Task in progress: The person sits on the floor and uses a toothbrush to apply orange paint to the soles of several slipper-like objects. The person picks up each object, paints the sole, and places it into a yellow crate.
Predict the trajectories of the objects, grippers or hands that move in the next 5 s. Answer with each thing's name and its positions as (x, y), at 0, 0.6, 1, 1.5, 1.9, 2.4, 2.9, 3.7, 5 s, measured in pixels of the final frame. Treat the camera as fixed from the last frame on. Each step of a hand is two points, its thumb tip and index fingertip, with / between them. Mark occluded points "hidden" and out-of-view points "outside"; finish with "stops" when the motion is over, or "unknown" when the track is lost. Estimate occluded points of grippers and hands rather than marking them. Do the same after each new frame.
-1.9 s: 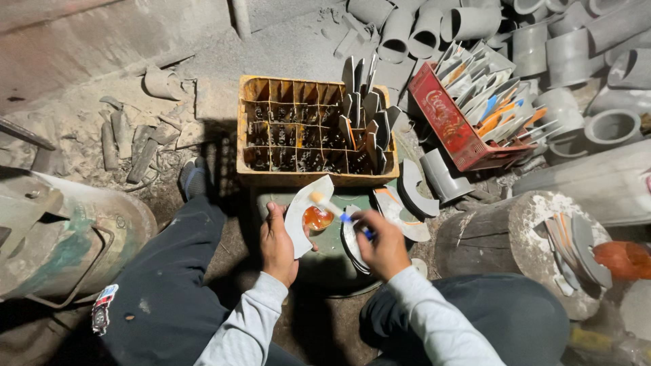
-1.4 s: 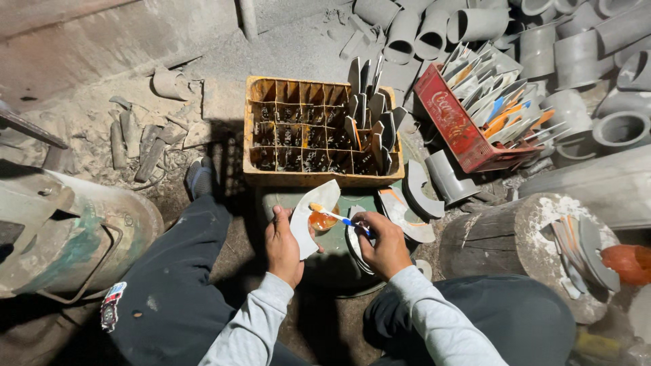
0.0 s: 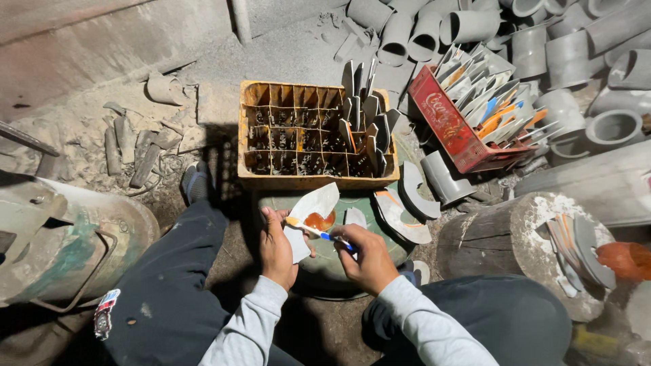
blue and white toothbrush: (320, 234) (341, 214) (339, 221) (381, 186) (352, 214) (380, 213) (334, 217) (357, 238) (359, 210)
curved light gray plastic piece: (299, 216) (295, 215) (295, 212) (302, 216) (308, 214) (345, 245) (300, 203) (311, 204) (330, 222)
left hand: (264, 208)/(296, 213) (267, 206)/(292, 210) (270, 207)/(291, 211) (280, 207)/(302, 212) (297, 220)/(304, 207) (314, 265)/(347, 227) (278, 234)/(281, 205) (291, 236)/(293, 208) (293, 245)/(305, 224)
right hand: (344, 242)/(337, 228) (358, 231)/(354, 219) (358, 233)/(355, 222) (396, 204)/(394, 197) (341, 235)/(338, 248) (382, 233)/(389, 248) (350, 230)/(348, 216) (365, 252)/(363, 234) (383, 224)/(377, 210)

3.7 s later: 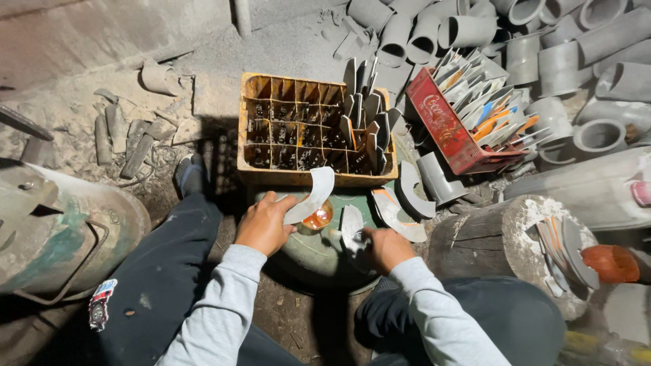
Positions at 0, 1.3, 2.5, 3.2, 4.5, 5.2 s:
blue and white toothbrush: (358, 235) (362, 207) (357, 219) (424, 179) (457, 152) (451, 160)
curved light gray plastic piece: (314, 199) (332, 218) (325, 210) (333, 218) (368, 89) hidden
left hand: (294, 231)/(297, 203) (295, 241)/(308, 219) (300, 241)/(306, 211) (299, 243)/(314, 210) (354, 121)/(360, 119) (353, 241)/(355, 238)
right hand: (366, 249)/(363, 231) (386, 221)/(380, 207) (377, 229)/(370, 216) (438, 197)/(436, 185) (474, 172)/(474, 159) (465, 178)/(466, 166)

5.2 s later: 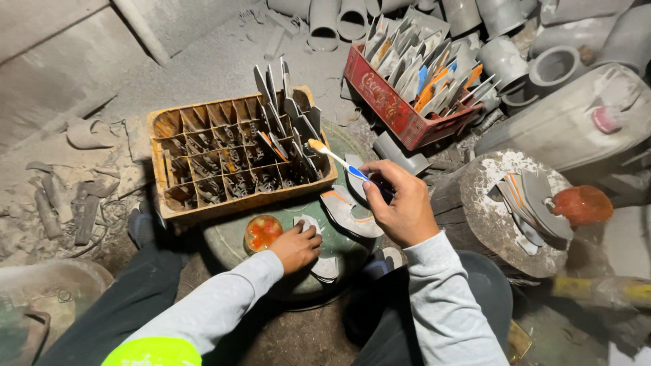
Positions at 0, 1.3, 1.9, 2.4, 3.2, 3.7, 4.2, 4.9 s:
blue and white toothbrush: (348, 167) (282, 232) (279, 232) (287, 216) (295, 223) (265, 238) (283, 218) (261, 249)
curved whitish plastic piece: (312, 249) (194, 247) (233, 237) (236, 238) (227, 234) (240, 238) stops
left hand: (309, 254)/(312, 250) (164, 241)/(199, 241) (207, 234)/(234, 236) (210, 235)/(239, 236) (199, 232)/(229, 231) (200, 235)/(241, 236) (200, 235)/(237, 235) (201, 234)/(233, 235)
right hand: (367, 183)/(365, 170) (297, 240)/(297, 231) (300, 242)/(296, 234) (300, 236)/(298, 225) (311, 233)/(306, 222) (287, 245)/(281, 235) (300, 233)/(296, 222) (286, 259)/(279, 246)

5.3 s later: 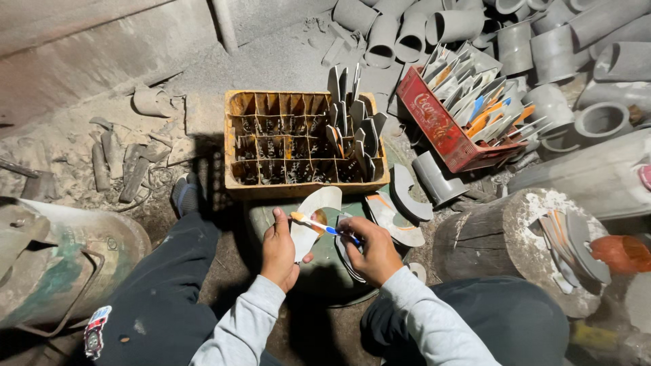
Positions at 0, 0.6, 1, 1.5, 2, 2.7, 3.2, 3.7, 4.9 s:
blue and white toothbrush: (324, 228) (348, 206) (359, 200) (335, 219) (360, 230) (367, 199) (327, 225) (349, 248) (361, 206)
curved whitish plastic piece: (306, 218) (291, 210) (285, 207) (293, 204) (330, 268) (308, 237) (291, 227) (290, 222) (307, 226)
left hand: (275, 209)/(301, 217) (265, 206)/(292, 210) (259, 203)/(290, 205) (286, 214)/(288, 206) (309, 300)/(318, 233) (295, 271)/(291, 248) (279, 261)/(276, 238) (278, 257)/(274, 233) (286, 257)/(288, 236)
right hand: (350, 237)/(345, 222) (366, 221)/(363, 207) (373, 216)/(372, 206) (309, 250)/(316, 234) (369, 274)/(360, 256) (374, 208)/(377, 204) (343, 229)/(338, 225) (361, 255)/(361, 246) (382, 223)/(377, 211)

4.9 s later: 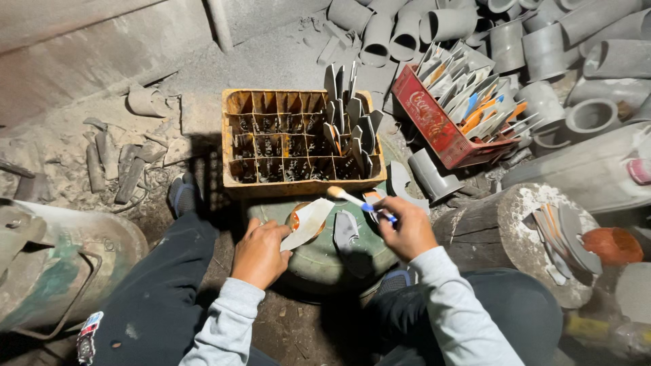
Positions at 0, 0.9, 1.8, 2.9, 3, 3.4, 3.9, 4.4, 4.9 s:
blue and white toothbrush: (361, 204) (336, 230) (338, 233) (373, 194) (373, 190) (383, 134) (331, 134) (328, 138) (405, 180)
curved whitish plastic piece: (308, 224) (314, 224) (307, 217) (347, 231) (349, 230) (365, 169) (342, 167) (343, 166) (336, 167)
left hand: (287, 255)/(289, 234) (297, 256)/(296, 235) (298, 249)/(293, 226) (350, 273)/(345, 243) (352, 273)/(345, 235) (321, 250)/(286, 185) (327, 254)/(305, 210) (324, 253)/(306, 218) (353, 251)/(335, 248)
right hand: (382, 221)/(378, 209) (365, 243)/(356, 229) (362, 247)/(355, 234) (356, 225)/(354, 209) (357, 223)/(353, 207) (368, 170)/(369, 151) (337, 162)/(339, 149) (329, 168)/(339, 149) (399, 203)/(403, 191)

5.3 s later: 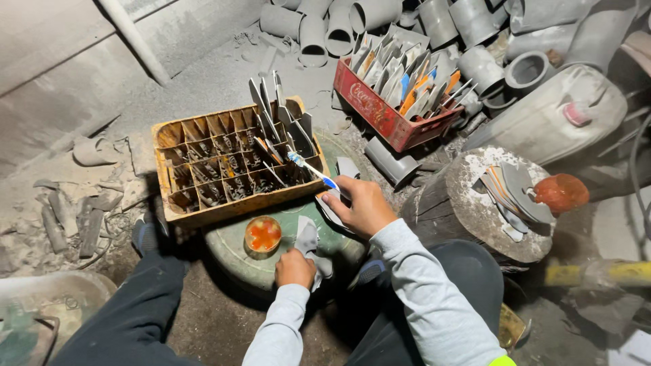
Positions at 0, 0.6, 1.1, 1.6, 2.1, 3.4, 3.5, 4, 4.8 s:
blue and white toothbrush: (320, 176) (279, 220) (278, 234) (280, 251) (255, 239) (270, 217) (267, 234) (274, 223) (273, 219)
curved gray plastic piece with printed marking: (307, 247) (215, 239) (187, 238) (198, 234) (218, 235) (209, 231) (206, 233) (208, 230) (216, 234)
left hand: (308, 259)/(296, 257) (187, 236)/(212, 243) (175, 235)/(195, 232) (183, 231)/(205, 231) (204, 236)/(222, 234) (194, 235)/(213, 231) (192, 235)/(210, 231) (195, 238)/(212, 236) (203, 238)/(223, 236)
right hand: (325, 197)/(329, 189) (302, 227)/(295, 216) (296, 235)/(290, 230) (301, 246)/(302, 250) (280, 240)/(276, 232) (291, 237)/(286, 229) (291, 240)/(288, 232) (292, 236)/(291, 230) (295, 228)/(292, 222)

